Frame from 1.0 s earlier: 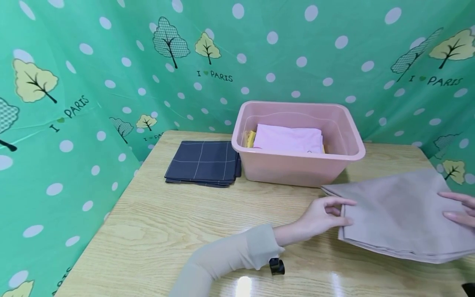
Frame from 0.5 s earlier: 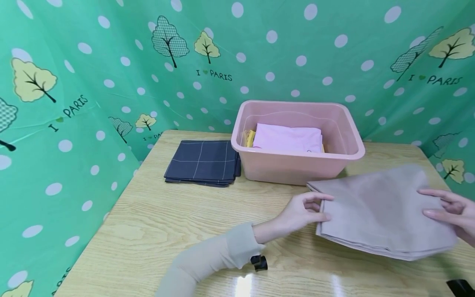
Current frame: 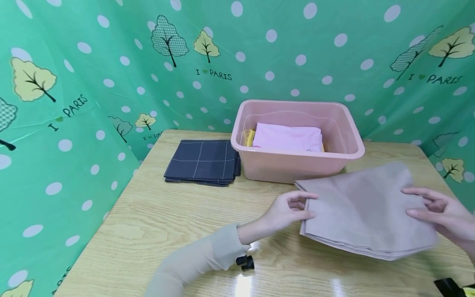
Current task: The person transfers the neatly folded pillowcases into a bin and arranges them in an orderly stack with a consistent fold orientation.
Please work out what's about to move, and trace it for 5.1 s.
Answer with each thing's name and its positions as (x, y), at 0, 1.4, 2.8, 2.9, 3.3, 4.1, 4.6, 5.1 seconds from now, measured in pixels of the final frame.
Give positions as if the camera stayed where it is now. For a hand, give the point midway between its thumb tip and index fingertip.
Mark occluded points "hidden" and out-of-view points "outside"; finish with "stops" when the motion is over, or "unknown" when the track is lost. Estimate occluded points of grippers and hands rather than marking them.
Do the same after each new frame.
folded light gray pillowcase: (367, 211) (331, 208) (318, 194) (317, 192) (313, 180) (310, 160) (308, 149) (306, 139)
left hand: (316, 207) (280, 208) (265, 197) (264, 194) (262, 183) (259, 160) (258, 148) (258, 136)
right hand: (406, 201) (374, 201) (365, 192) (364, 190) (360, 178) (352, 159) (348, 146) (343, 134)

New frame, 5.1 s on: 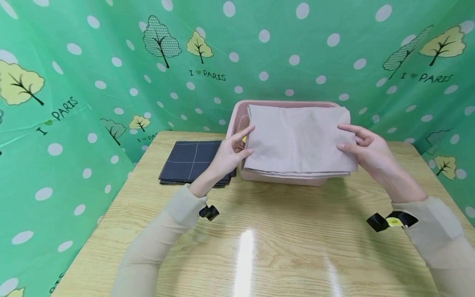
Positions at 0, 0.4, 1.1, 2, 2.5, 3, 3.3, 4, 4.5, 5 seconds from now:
folded light gray pillowcase: (300, 139) (299, 133) (296, 124) (293, 122) (283, 138) stops
left hand: (251, 137) (251, 130) (251, 117) (251, 114) (249, 119) (240, 126) (233, 131) (213, 137) (197, 144) (185, 148)
right hand: (336, 134) (335, 127) (329, 115) (322, 111) (326, 119) (312, 124) (303, 130) (280, 148) (264, 163) (249, 172)

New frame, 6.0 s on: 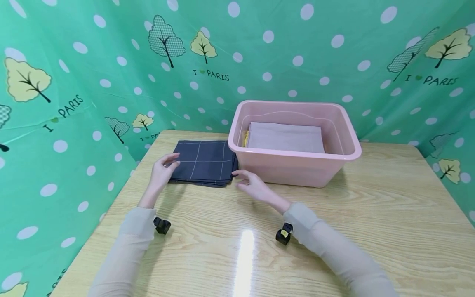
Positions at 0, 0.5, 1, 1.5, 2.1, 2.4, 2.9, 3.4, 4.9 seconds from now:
folded navy checked pillowcase: (202, 163) (202, 163) (202, 163) (201, 163) (201, 163) (200, 167) (199, 168) (198, 170) (190, 169)
left hand: (174, 157) (170, 160) (169, 160) (167, 160) (166, 163) (165, 164) (164, 168) (164, 165) (154, 164)
right hand: (231, 179) (227, 178) (224, 173) (224, 168) (224, 166) (223, 169) (223, 172) (222, 172) (213, 169)

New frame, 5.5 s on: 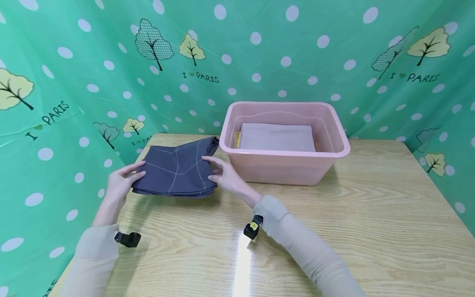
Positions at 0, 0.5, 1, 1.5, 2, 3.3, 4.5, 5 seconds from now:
folded navy checked pillowcase: (177, 170) (175, 166) (176, 159) (182, 152) (190, 144) (226, 128) (259, 120) (268, 118)
left hand: (137, 167) (131, 165) (132, 159) (138, 151) (146, 143) (182, 124) (216, 113) (225, 112)
right hand: (202, 167) (200, 164) (203, 158) (212, 151) (223, 142) (263, 126) (297, 116) (306, 113)

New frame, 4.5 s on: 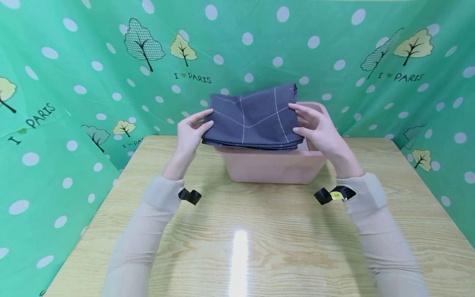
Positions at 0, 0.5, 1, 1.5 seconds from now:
folded navy checked pillowcase: (252, 120) (262, 118) (268, 119) hidden
left hand: (209, 114) (218, 112) (226, 114) unknown
right hand: (289, 115) (299, 112) (304, 113) unknown

